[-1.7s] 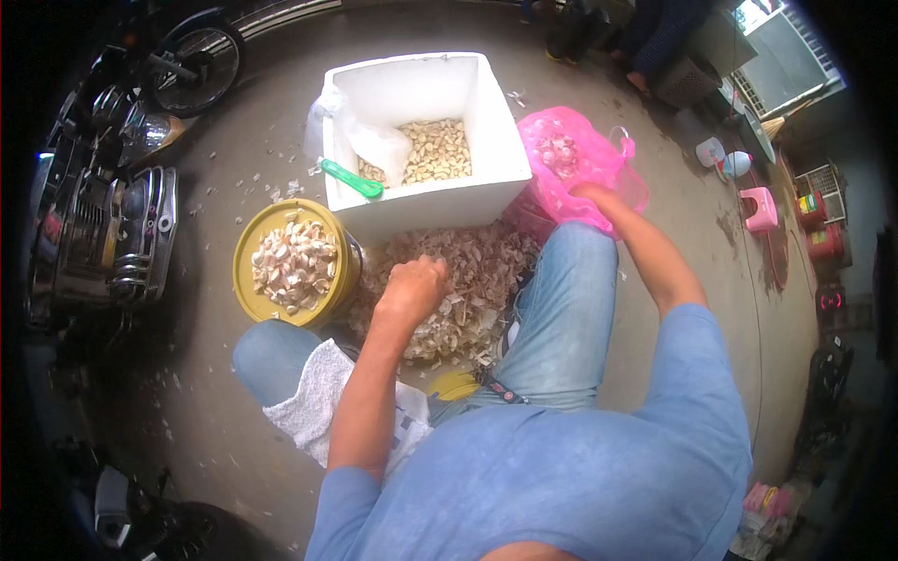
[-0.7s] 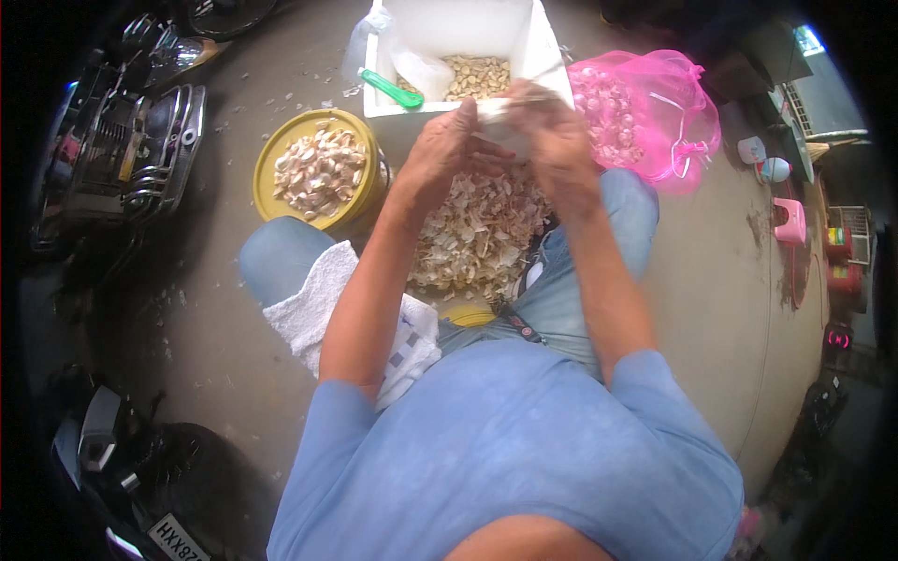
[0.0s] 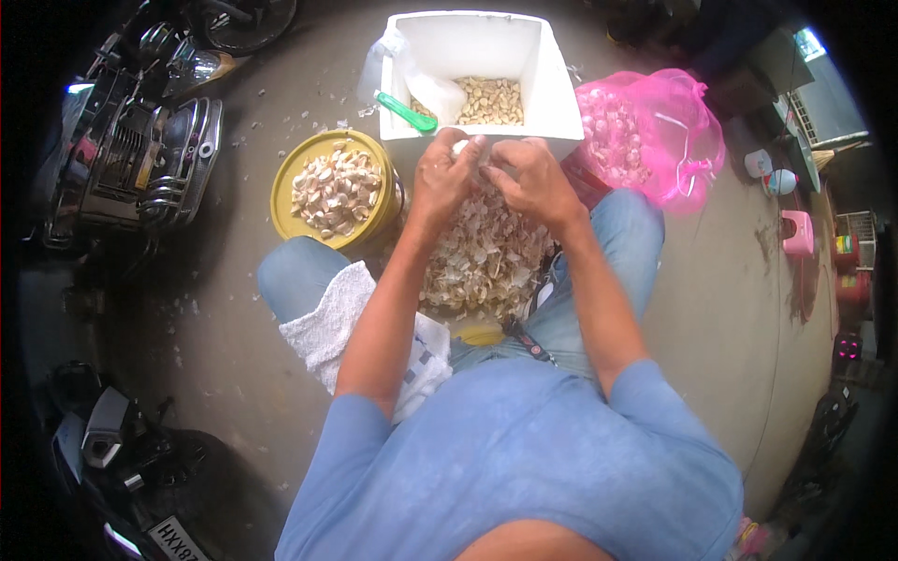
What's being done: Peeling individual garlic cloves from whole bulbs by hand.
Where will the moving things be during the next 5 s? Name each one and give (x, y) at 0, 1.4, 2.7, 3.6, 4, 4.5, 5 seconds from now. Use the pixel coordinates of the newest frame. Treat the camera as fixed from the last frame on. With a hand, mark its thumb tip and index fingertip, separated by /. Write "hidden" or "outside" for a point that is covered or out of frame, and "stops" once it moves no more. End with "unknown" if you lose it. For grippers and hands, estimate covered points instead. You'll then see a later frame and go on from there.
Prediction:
white garlic bulb: (464, 147) (446, 164) (449, 160) (445, 165) (414, 160) (454, 157) (435, 169)
left hand: (480, 140)/(472, 148) (461, 147)/(458, 168) (447, 141)/(449, 157) (446, 151)/(447, 162) (414, 143)/(420, 151) (453, 139)/(455, 147) (425, 134)/(434, 143)
right hand: (490, 168)/(494, 157) (478, 198)/(485, 200) (448, 170)/(453, 168) (446, 176)/(450, 183) (433, 221)/(438, 219) (457, 160)/(466, 165) (458, 195)/(453, 187)

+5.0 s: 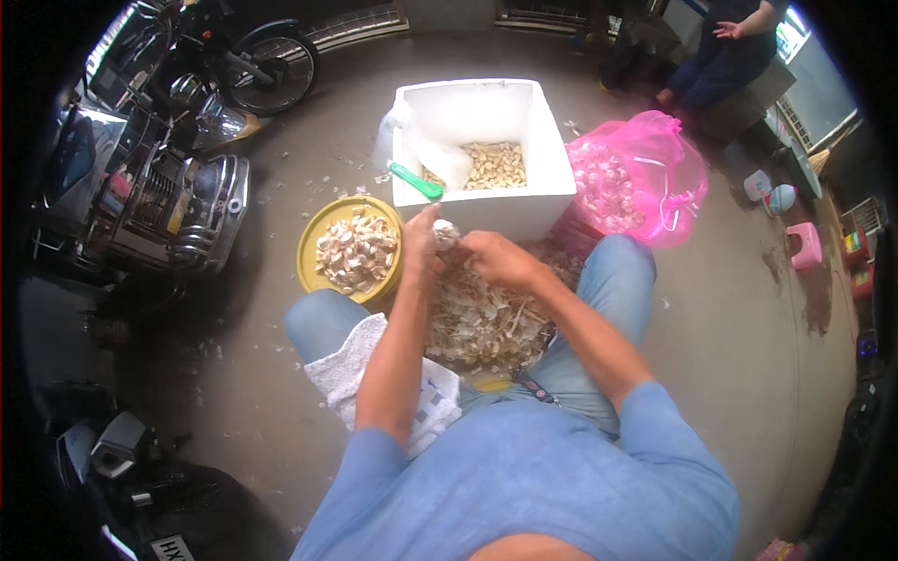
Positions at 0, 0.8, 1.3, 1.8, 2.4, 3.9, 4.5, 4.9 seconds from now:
white garlic bulb: (445, 234) (460, 227) (465, 224) (451, 237) (464, 227) (469, 231) (485, 222) (481, 212)
left hand: (434, 202)/(443, 210) (451, 212)/(461, 222) (462, 212)/(468, 219) (457, 231)/(459, 229) (451, 206)/(460, 218) (447, 206)/(465, 224) (474, 214)/(473, 224) (466, 202)/(471, 213)
right hand: (465, 257)/(461, 249) (464, 227)/(466, 222) (468, 221)/(474, 214) (469, 235)/(468, 229) (470, 213)/(474, 217) (474, 212)/(477, 220) (486, 209)/(487, 220) (480, 220)/(476, 222)

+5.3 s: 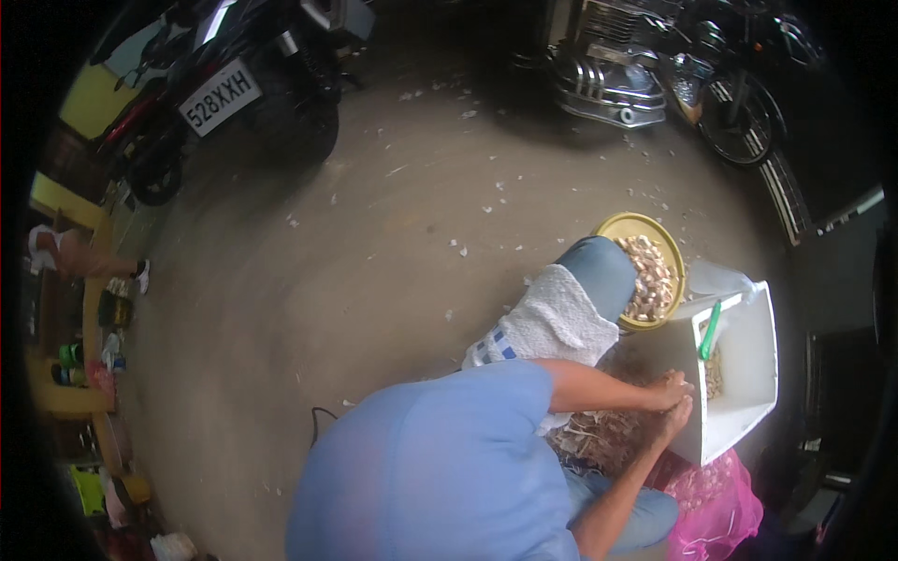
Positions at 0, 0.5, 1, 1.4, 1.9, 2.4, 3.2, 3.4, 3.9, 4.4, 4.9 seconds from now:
white garlic bulb: (685, 393) (684, 399) (679, 387) (666, 388) (681, 399) (685, 405) (671, 389) (678, 397) (676, 394) (681, 389) (689, 381)
left hand: (695, 381)/(678, 387) (687, 372)/(677, 378) (666, 363)/(655, 367) (682, 370)/(669, 382) (702, 371)/(676, 389) (686, 379)/(667, 384) (679, 379)/(670, 382) (688, 358)/(680, 359) (660, 268)/(658, 255) (692, 386)/(686, 377) (697, 376)/(695, 379)

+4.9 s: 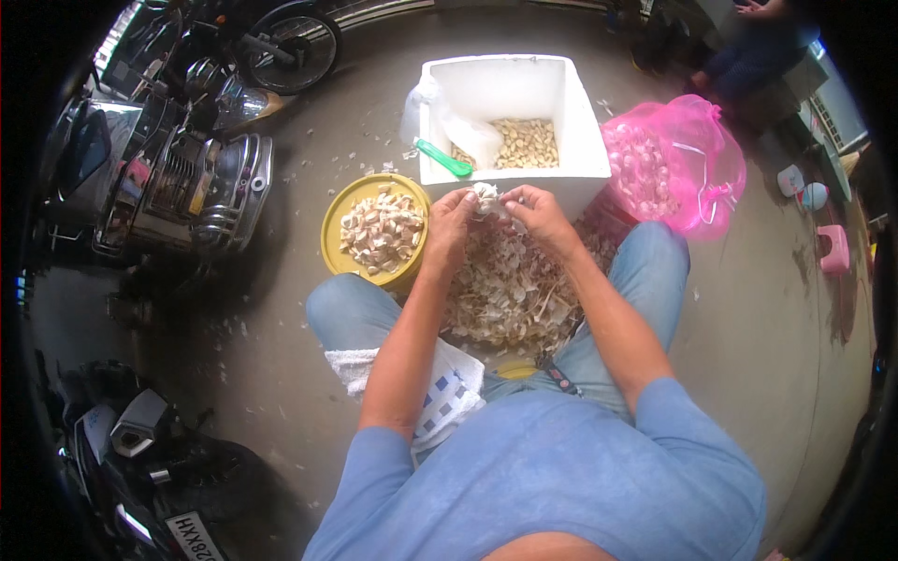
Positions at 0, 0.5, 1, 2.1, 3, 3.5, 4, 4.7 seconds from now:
white garlic bulb: (485, 198) (496, 199) (499, 207) stops
left hand: (476, 192)/(485, 190) (481, 194)/(497, 195) (482, 188)/(502, 196) (478, 188)/(508, 203) (477, 183)/(498, 200) (485, 183)/(502, 206) (485, 185)/(505, 205) (486, 180)/(499, 198)
right hand: (508, 196)/(501, 200) (497, 193)/(495, 190) (499, 199)/(496, 192) (512, 199)/(517, 201) (511, 195)/(517, 203) (515, 196)/(518, 201) (512, 212)/(520, 217) (516, 208)/(522, 209)

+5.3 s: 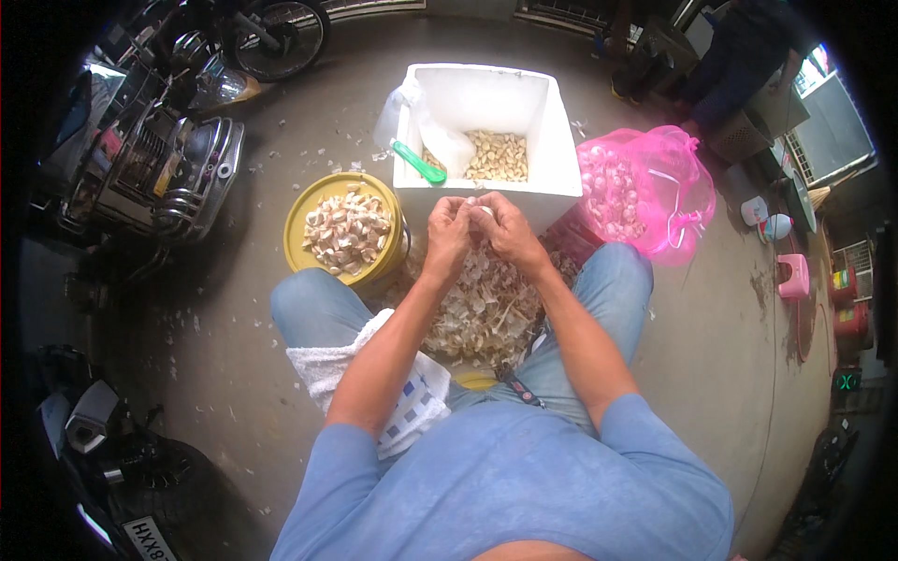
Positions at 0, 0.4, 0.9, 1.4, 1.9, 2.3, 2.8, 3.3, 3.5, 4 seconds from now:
white garlic bulb: (474, 208) (473, 216) (482, 213) (468, 219) (484, 227) (462, 218) (396, 196) (438, 202) (468, 220) (458, 227)
left hand: (470, 197)/(472, 203) (460, 204)/(463, 199) (464, 190)/(469, 200) (458, 195)/(464, 214) (483, 201)/(469, 210) (456, 184)/(457, 212) (371, 176)/(388, 193) (407, 173)/(416, 194) (455, 194)/(462, 215) (447, 215)/(453, 225)
right hand: (472, 210)/(474, 211) (477, 210)/(470, 208) (483, 201)/(477, 208) (468, 209)/(476, 213) (477, 205)/(468, 219) (466, 211)/(464, 220) (369, 182)/(369, 196) (437, 192)/(433, 200) (466, 221)/(469, 220) (454, 224)/(467, 237)

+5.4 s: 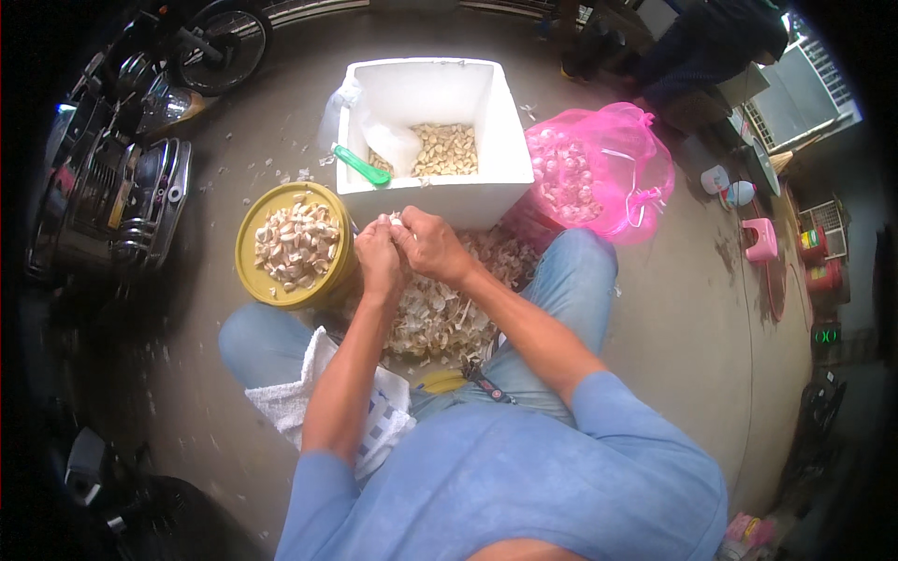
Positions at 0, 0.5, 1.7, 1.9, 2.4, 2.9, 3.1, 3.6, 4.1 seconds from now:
right hand: (395, 218)/(407, 229) (389, 219)/(392, 227) (391, 238)/(400, 233) (396, 232)/(407, 230) (393, 240)/(392, 247) (397, 234)/(403, 240) (393, 231)/(398, 241) (401, 221)/(407, 227) (398, 220)/(405, 234)

